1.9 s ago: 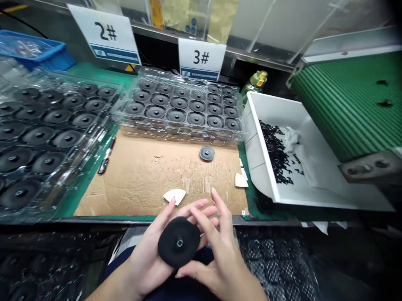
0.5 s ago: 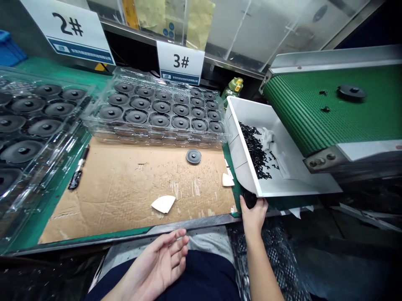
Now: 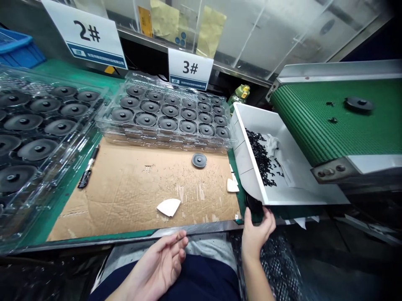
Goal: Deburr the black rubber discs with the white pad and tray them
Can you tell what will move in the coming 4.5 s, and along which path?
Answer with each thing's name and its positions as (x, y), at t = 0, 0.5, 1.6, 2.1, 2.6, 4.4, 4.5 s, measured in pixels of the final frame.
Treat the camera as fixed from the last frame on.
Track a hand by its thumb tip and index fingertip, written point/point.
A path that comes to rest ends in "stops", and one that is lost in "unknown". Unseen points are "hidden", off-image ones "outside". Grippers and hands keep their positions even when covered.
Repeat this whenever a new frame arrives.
black rubber disc: (199, 161) (199, 161) (108, 240) (98, 261) (122, 268) (153, 247) (152, 261)
white wedge-shaped pad: (169, 207) (169, 207) (162, 215) (155, 219) (168, 220) (122, 278) (146, 227)
left hand: (178, 237)/(184, 234) (167, 242)/(172, 237) (86, 249)/(116, 216) (72, 285)/(110, 227) (98, 296)/(131, 230) (144, 272)/(162, 226) (141, 271)/(161, 226)
right hand: (248, 208)/(264, 206) (196, 168)/(205, 151) (162, 218)/(158, 210) (158, 224)/(151, 213) (170, 225)/(164, 211) (159, 259)/(128, 265) (169, 235)/(148, 233)

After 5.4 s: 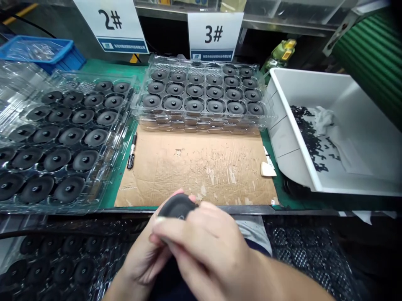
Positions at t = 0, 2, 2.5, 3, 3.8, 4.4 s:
black rubber disc: (178, 213) (176, 215) (186, 227) (185, 225) (182, 223) (189, 224)
white wedge-shaped pad: (162, 226) (181, 239) (184, 198) (174, 195) (203, 179) (203, 179)
left hand: (168, 229)/(182, 195) (182, 226)/(180, 190) (180, 230)/(185, 194) unknown
right hand: (187, 238)/(167, 225) (195, 247)/(173, 232) (205, 225)/(182, 215) (191, 200)/(173, 195) (206, 204)/(200, 194) (192, 226)/(195, 214)

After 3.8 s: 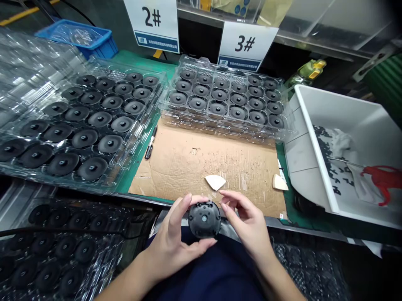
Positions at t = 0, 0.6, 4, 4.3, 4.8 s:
black rubber disc: (204, 220) (211, 227) hidden hidden hidden
black rubber disc: hidden hidden outside (395, 124) (254, 225)
left hand: (207, 239)/(188, 197) (199, 231)/(202, 217) unknown
right hand: (223, 206)/(218, 195) (216, 224)/(216, 213) outside (378, 146)/outside (267, 261)/(296, 206)

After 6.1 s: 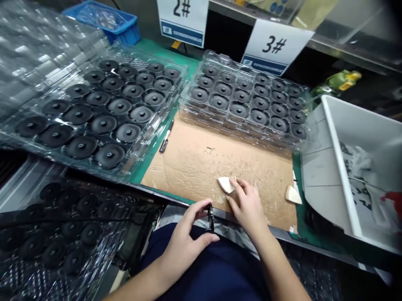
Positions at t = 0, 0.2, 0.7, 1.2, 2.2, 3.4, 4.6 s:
white wedge-shaped pad: (225, 184) (231, 175) (226, 194) (235, 214) (256, 239) hidden (241, 229)
black rubber disc: (210, 218) (196, 212) (186, 214) (211, 235) (246, 223) hidden (248, 231)
left hand: (215, 234)/(208, 202) (200, 227)/(196, 199) (187, 234)/(189, 196) (211, 257)/(211, 210) (253, 238)/(241, 204) unknown
right hand: (230, 193)/(231, 179) (231, 182)/(229, 177) (224, 201)/(226, 190) (234, 219)/(234, 206) (262, 244)/(247, 228) (276, 255)/(250, 251) (279, 245)/(269, 218)

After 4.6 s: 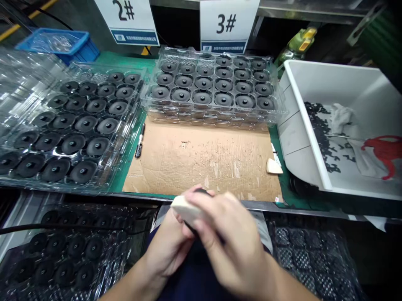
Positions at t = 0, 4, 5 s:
white wedge-shaped pad: (185, 208) (179, 201) (176, 201)
black rubber disc: (197, 209) (195, 217) (191, 217)
left hand: (189, 226)/(195, 188) (181, 219)/(197, 198) (180, 215)/(198, 195)
right hand: (218, 214)/(205, 191) (213, 197)/(188, 198) (214, 213)/(189, 203)

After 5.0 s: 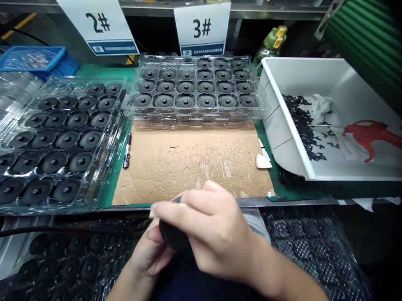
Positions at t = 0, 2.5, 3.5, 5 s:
white wedge-shaped pad: (155, 212) (166, 196) (205, 177) (205, 177)
black rubber disc: (175, 226) (181, 225) (184, 216) (225, 233)
left hand: (163, 226)/(182, 201) (166, 228)/(186, 194) (197, 234)/(154, 183) (231, 264)/(205, 184)
right hand: (192, 220)/(167, 213) (189, 200)/(164, 195) (195, 219)/(196, 215) (243, 232)/(250, 230)

